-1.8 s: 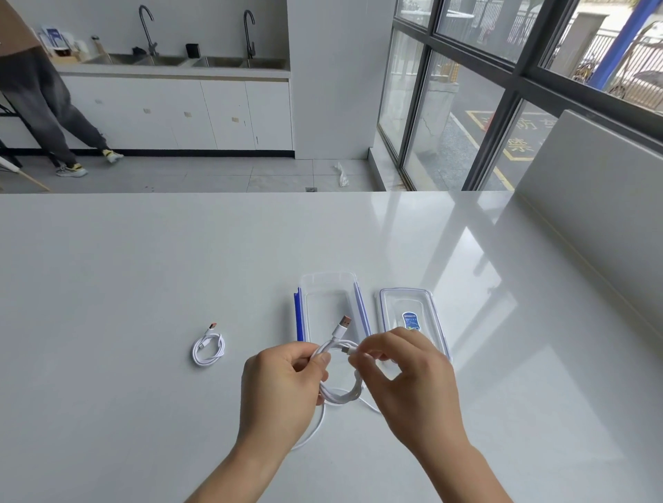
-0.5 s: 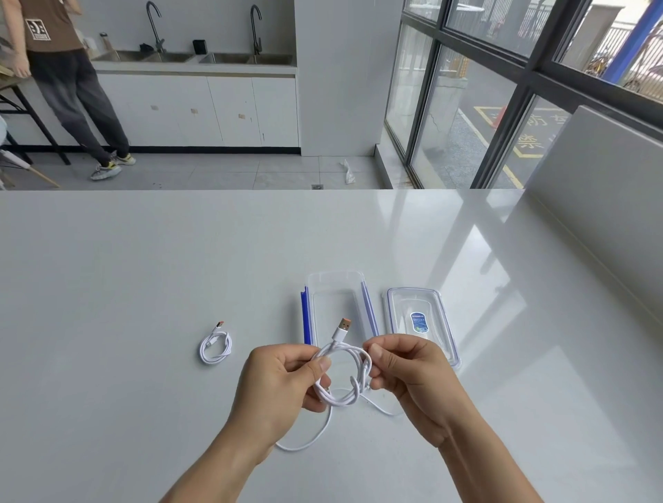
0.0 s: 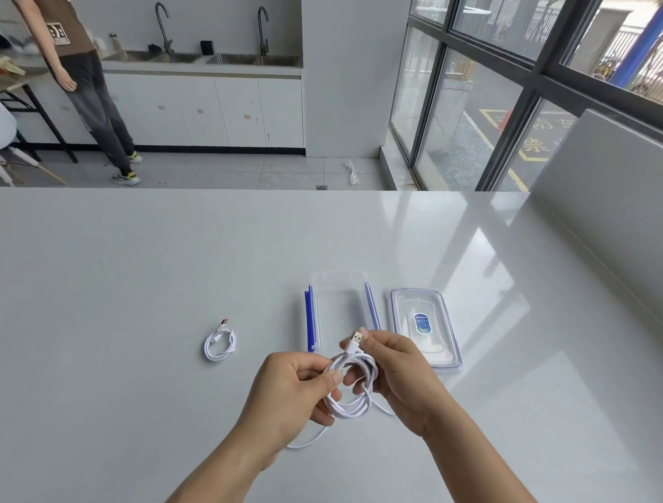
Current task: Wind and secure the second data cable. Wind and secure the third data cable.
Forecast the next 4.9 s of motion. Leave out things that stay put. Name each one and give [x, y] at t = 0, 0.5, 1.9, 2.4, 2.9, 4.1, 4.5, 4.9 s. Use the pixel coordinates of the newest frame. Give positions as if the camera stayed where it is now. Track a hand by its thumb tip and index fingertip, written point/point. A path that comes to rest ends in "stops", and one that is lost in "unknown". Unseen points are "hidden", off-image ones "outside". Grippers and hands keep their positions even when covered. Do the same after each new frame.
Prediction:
white USB cable: [351, 383] [326, 358] [185, 379] [188, 377] [198, 379] stops
white USB cable: [321, 430] [321, 430] [321, 430] [321, 430] [326, 400] [333, 386] [332, 392] [329, 390]
left hand: [334, 374]/[344, 381] [313, 355]/[323, 361] [183, 394]/[188, 398] [184, 389]/[182, 374] [282, 386]/[286, 374] [277, 272]/[312, 264] [304, 290]/[333, 319] [311, 304]/[337, 320]
right hand: [354, 335]/[342, 355] [351, 366]/[341, 361] [217, 389]/[216, 387] [230, 379]/[229, 375] [389, 395]/[386, 396] [341, 375]/[341, 391] [343, 328]/[356, 352] [330, 305]/[327, 315]

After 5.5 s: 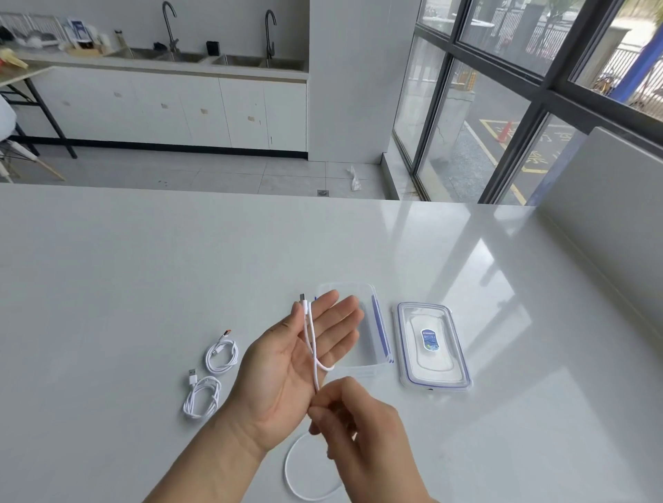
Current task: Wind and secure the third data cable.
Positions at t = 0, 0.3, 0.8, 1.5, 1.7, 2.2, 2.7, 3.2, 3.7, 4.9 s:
white USB cable: [316, 368] [326, 381] [331, 385] [307, 356] [311, 368] [332, 416] [314, 352] [259, 313] [306, 363] [324, 358]
left hand: [303, 303]/[342, 301] [327, 316]/[370, 340] [344, 350]/[359, 381] [302, 320]/[331, 306] [312, 344]/[343, 326] [324, 333]/[372, 418] [246, 295]/[336, 310] [238, 275]/[273, 262] [254, 281]/[354, 340] [283, 293]/[364, 324]
right hand: [319, 407]/[324, 408] [332, 399]/[347, 409] [339, 333]/[348, 347] [337, 424]/[337, 431] [331, 417]/[341, 437] [326, 344]/[356, 355] [334, 378]/[344, 389] [357, 426]/[370, 424] [357, 350]/[387, 370] [337, 403]/[328, 418]

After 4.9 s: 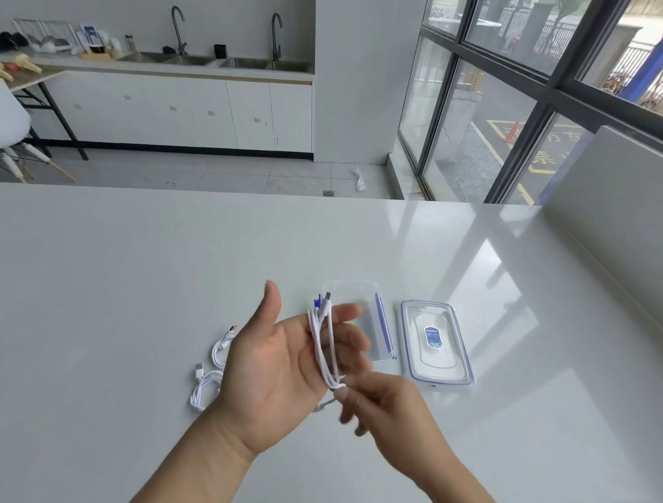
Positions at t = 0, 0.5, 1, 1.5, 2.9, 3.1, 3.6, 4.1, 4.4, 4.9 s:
white USB cable: [326, 347] [338, 380] [335, 379] [357, 388] [369, 364] [379, 360] [365, 346] [364, 341] [369, 344] [377, 362]
left hand: [287, 282]/[365, 314] [352, 404]/[376, 391] [350, 388]/[357, 386] [359, 415]/[363, 410] [384, 354]/[379, 350] [376, 355]/[380, 342] [345, 339]/[356, 344] [346, 333]/[354, 337] [350, 334]/[358, 336] [360, 347]/[376, 349]
right hand: [339, 392]/[330, 406] [359, 335]/[352, 315] [365, 339]/[350, 332] [362, 327]/[352, 328] [380, 300]/[374, 304] [391, 293]/[383, 299] [422, 296]/[409, 300] [430, 333]/[431, 313] [404, 359]/[399, 358] [384, 341]/[372, 331]

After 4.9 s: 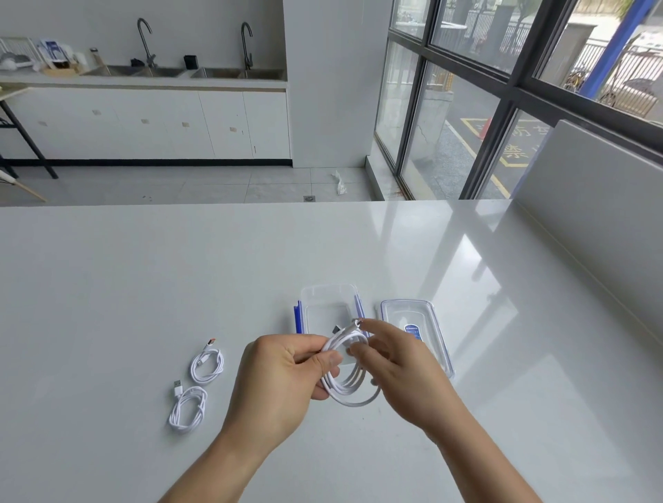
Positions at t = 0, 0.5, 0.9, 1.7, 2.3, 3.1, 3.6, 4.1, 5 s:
white USB cable: [348, 364] [345, 356] [337, 352] [351, 366] [344, 352] [361, 367] [366, 381] [367, 390] [343, 400]
left hand: [330, 351]/[345, 352] [325, 352]/[336, 354] [317, 346]/[327, 349] [335, 355]/[348, 359] [325, 352]/[332, 359] [332, 366]/[348, 361] [347, 373]/[357, 367] [352, 384]/[363, 377] [326, 394]/[330, 387]
right hand: [354, 343]/[343, 334] [382, 330]/[392, 323] [415, 338]/[424, 319] [360, 349]/[344, 334] [399, 322]/[412, 306] [403, 333]/[396, 310] [374, 368]/[390, 360] [369, 373]/[377, 367] [350, 393]/[348, 348]

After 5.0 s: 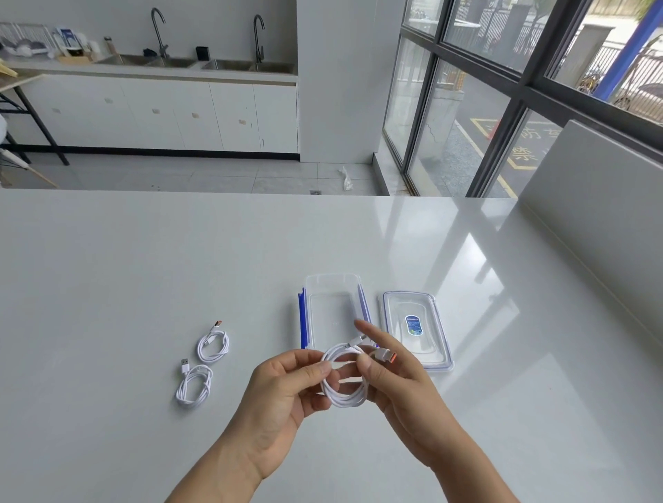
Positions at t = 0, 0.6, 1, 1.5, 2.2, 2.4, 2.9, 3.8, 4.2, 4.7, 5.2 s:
white USB cable: [345, 374] [331, 366] [333, 370] [327, 360] [349, 370] [351, 374] [352, 384] [343, 389] [346, 394] [344, 388] [339, 379]
left hand: [329, 368]/[333, 363] [311, 357]/[315, 353] [313, 361]/[318, 358] [306, 358]/[309, 355] [333, 362]/[340, 361] [332, 367]/[343, 366] [330, 372]/[346, 372] [323, 368]/[336, 365] [324, 372]/[338, 369] [331, 365]/[341, 365] [326, 353]/[332, 356]
right hand: [352, 367]/[351, 328] [421, 331]/[414, 334] [359, 350]/[328, 361] [382, 343]/[382, 346] [353, 355]/[358, 358] [350, 358]/[366, 359] [343, 375]/[360, 372] [339, 391]/[361, 378] [345, 393]/[366, 382] [342, 390]/[369, 372] [330, 377]/[360, 362]

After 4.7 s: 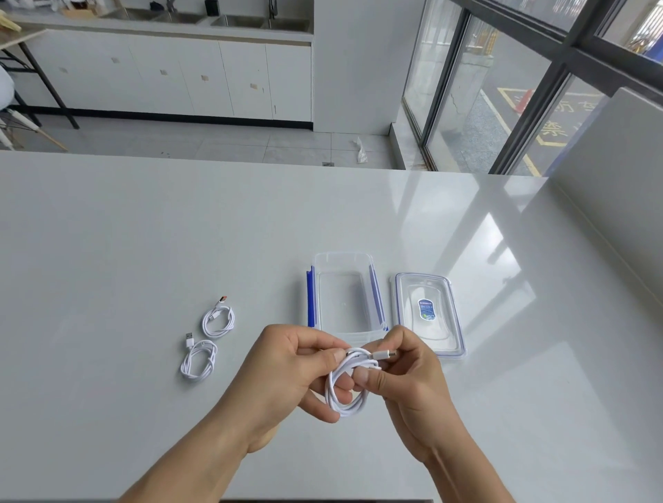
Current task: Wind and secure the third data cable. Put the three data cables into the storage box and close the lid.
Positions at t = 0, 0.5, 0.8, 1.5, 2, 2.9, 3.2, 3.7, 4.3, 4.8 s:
white USB cable: [351, 381] [345, 371] [346, 371] [351, 368] [333, 366] [323, 369] [323, 359] [324, 345] [317, 312] [336, 293]
left hand: [338, 354]/[349, 355] [332, 341]/[339, 345] [339, 346]/[344, 347] [338, 339]/[346, 349] [324, 345]/[324, 347] [310, 351]/[310, 351] [286, 347]/[290, 339] [226, 355]/[229, 350] [193, 358]/[182, 362] [192, 360]/[191, 359]
right hand: [348, 383]/[379, 364] [336, 369]/[370, 355] [349, 362]/[375, 357] [360, 349]/[369, 336] [352, 342]/[352, 331] [342, 356]/[333, 362] [341, 349]/[330, 359] [340, 337]/[331, 345] [333, 304]/[325, 315] [352, 288]/[344, 298]

